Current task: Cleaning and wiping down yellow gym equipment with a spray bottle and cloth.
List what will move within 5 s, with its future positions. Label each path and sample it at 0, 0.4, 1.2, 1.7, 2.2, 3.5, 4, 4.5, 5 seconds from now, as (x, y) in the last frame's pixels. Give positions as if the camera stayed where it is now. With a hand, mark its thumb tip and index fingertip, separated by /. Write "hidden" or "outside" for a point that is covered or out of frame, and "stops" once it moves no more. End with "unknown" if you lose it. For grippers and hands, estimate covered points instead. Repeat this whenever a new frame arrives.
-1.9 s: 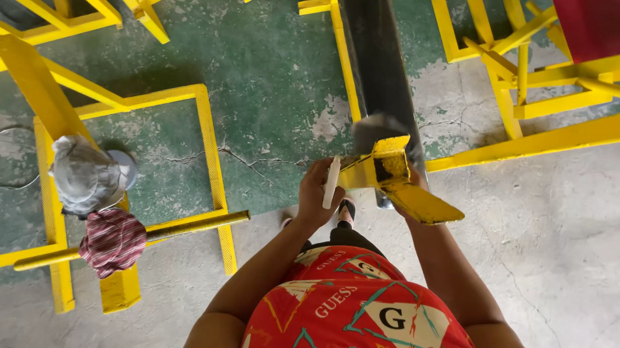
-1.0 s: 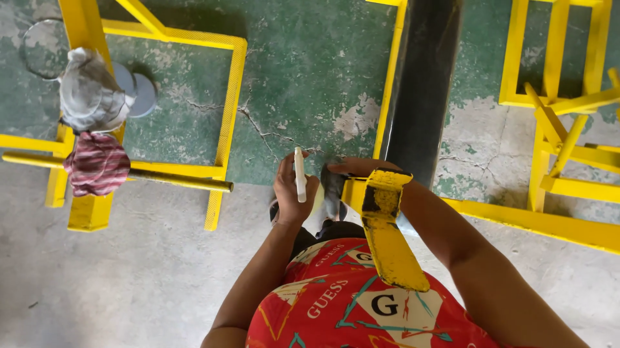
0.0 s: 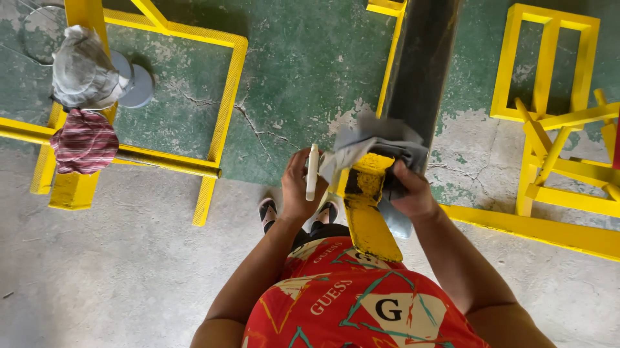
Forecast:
white spray bottle: (313, 176) (318, 180) (308, 198) (302, 210) (283, 220) (187, 215) (172, 219) (116, 206) (127, 192)
dark gray wiping cloth: (380, 143) (370, 157) (341, 201) (373, 214) (382, 207) (182, 166) (177, 150) (122, 158) (174, 162)
left hand: (317, 177)/(316, 151) (325, 185)/(325, 155) (328, 211)/(329, 184) (306, 217)/(320, 191) (286, 227)/(303, 203) (201, 214)/(187, 198) (183, 220)/(167, 203) (125, 211)/(110, 188) (133, 199)/(127, 175)
right hand: (398, 163)/(375, 150) (381, 188)/(362, 186) (394, 235)/(347, 200) (338, 213)/(342, 200) (336, 208)/(354, 199) (202, 151)/(182, 152) (186, 172)/(185, 162) (146, 170)/(112, 146) (196, 185)/(169, 170)

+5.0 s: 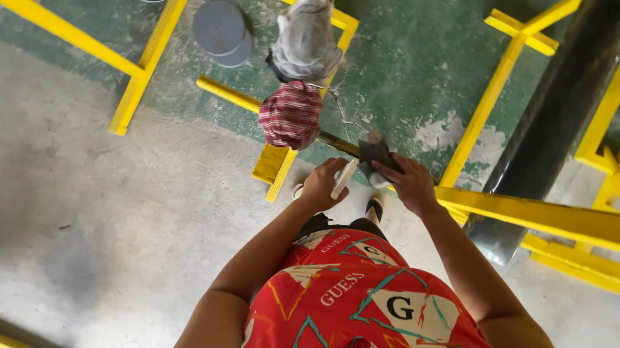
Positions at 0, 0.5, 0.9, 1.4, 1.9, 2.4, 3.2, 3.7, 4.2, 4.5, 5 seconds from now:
white spray bottle: (342, 181) (326, 173) (308, 168) (300, 147) (294, 81) (271, 85) (231, 159) (230, 191) (232, 199) (229, 187) (230, 160)
dark gray wiping cloth: (376, 158) (335, 139) (323, 107) (319, 80) (339, 1) (311, 33) (272, 119) (276, 133) (293, 168) (287, 155) (274, 117)
red and white striped cloth: (291, 115) (291, 115) (290, 115) (289, 89) (306, 36) (310, 33) stops
left hand: (345, 188)/(348, 164) (331, 178)/(330, 152) (316, 172)/(312, 144) (314, 151)/(302, 115) (306, 87)/(295, 47) (281, 89)/(272, 51) (237, 166)/(241, 139) (237, 198)/(236, 169) (237, 205)/(240, 177) (236, 193)/(235, 166) (238, 165)/(235, 138)
right hand: (391, 185)/(373, 164) (348, 159)/(330, 144) (304, 114)/(325, 92) (304, 97)/(320, 79) (308, 26)/outside (325, 20)/(316, 12) (272, 150)/(261, 128) (264, 158)/(263, 131) (289, 160)/(285, 151) (273, 175)/(284, 157) (282, 131)/(276, 111)

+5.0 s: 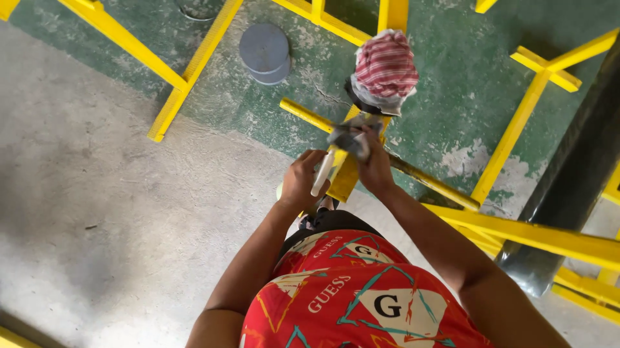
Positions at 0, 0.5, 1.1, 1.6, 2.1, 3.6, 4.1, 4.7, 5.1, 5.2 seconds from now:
white spray bottle: (321, 175) (328, 162) (291, 133) (243, 92) (232, 84) (294, 141) (308, 175) (306, 176) (303, 113) (306, 89)
dark gray wiping cloth: (353, 136) (339, 115) (316, 121) (286, 105) (268, 100) (342, 129) (347, 161) (346, 206) (366, 129) (377, 93)
left hand: (327, 180)/(328, 155) (334, 165)/(332, 145) (296, 137)/(292, 113) (248, 96)/(251, 73) (236, 88)/(244, 68) (299, 146)/(312, 130) (307, 181)/(325, 167) (305, 181)/(324, 167) (303, 119)/(325, 101) (307, 96)/(328, 77)
right hand: (360, 149)/(355, 131) (361, 107)/(332, 109) (329, 144)/(304, 123) (288, 118)/(289, 101) (268, 111)/(273, 101) (334, 146)/(345, 127) (338, 180)/(358, 161) (341, 198)/(340, 192) (343, 134)/(350, 128) (359, 99)/(372, 93)

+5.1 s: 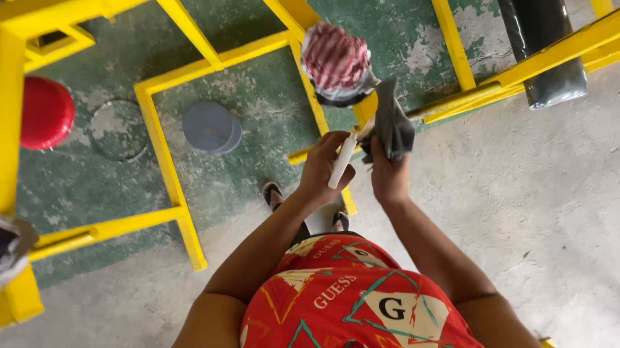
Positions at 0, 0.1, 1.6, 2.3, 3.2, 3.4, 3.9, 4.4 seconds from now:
white spray bottle: (342, 162) (328, 144) (308, 87) (306, 59) (257, 34) (253, 20) (264, 46) (288, 66)
dark gray wiping cloth: (389, 124) (370, 91) (350, 68) (344, 51) (331, 23) (331, 23) (331, 23) (342, 38)
left hand: (346, 166)/(350, 138) (332, 147)/(336, 120) (317, 89)/(328, 68) (307, 72)/(325, 44) (261, 64)/(287, 54) (240, 48)/(298, 9) (255, 60)/(295, 40) (281, 78)/(311, 67)
right hand: (374, 143)/(374, 133) (359, 107)/(365, 94) (338, 91)/(355, 55) (321, 85)/(347, 40) (235, 11)/outside (242, 18)/outside (294, 52)/(312, 22) (334, 62)/(352, 49)

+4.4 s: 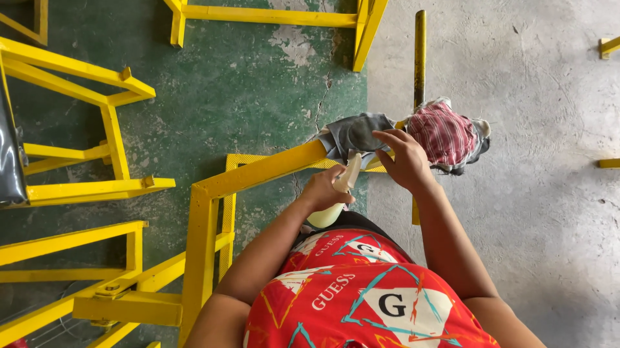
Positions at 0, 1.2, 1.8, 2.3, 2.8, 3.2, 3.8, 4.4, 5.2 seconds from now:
white spray bottle: (339, 189) (326, 170) (288, 175) (300, 180) (300, 177) (273, 172) (232, 188) (201, 214) (206, 228)
dark gray wiping cloth: (356, 136) (331, 125) (355, 141) (381, 132) (384, 140) (317, 158) (276, 152) (267, 145) (273, 173)
left hand: (352, 202)/(346, 170) (341, 177)/(314, 143) (303, 176)/(274, 148) (309, 195)/(298, 155) (309, 192)/(299, 150) (287, 180)/(270, 144) (248, 191)/(219, 163) (216, 210)/(184, 191) (221, 220)/(182, 217)
right hand: (377, 152)/(375, 132) (337, 133)/(348, 129) (345, 163)/(350, 134) (356, 153)/(386, 138) (377, 132)/(367, 127) (300, 185)/(319, 157) (279, 162)/(283, 149) (265, 161)/(282, 153) (295, 183)/(276, 186)

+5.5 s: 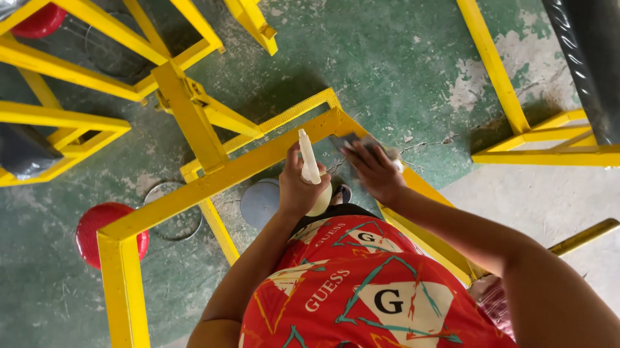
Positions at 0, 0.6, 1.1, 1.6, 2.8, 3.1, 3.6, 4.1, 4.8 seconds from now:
white spray bottle: (312, 170) (366, 182) (397, 212) (398, 212) (262, 186) (236, 191) (242, 197) (298, 172) (271, 209)
dark gray wiping cloth: (360, 151) (420, 202) (430, 208) (429, 202) (286, 135) (275, 126) (252, 155) (266, 126) (254, 162)
left hand: (329, 177)/(304, 145) (373, 197)/(367, 155) (387, 230)/(411, 192) (396, 231)/(416, 194) (275, 195)/(257, 162) (253, 196)/(226, 165) (255, 200)/(222, 175) (306, 182)/(288, 165) (284, 206)/(249, 193)
right hand: (364, 174)/(349, 154) (419, 230)/(405, 206) (422, 230)/(412, 204) (433, 227)/(425, 193) (303, 142)/(286, 124) (268, 138)/(295, 135) (264, 160)/(252, 149) (280, 114)/(261, 124) (277, 177)/(245, 177)

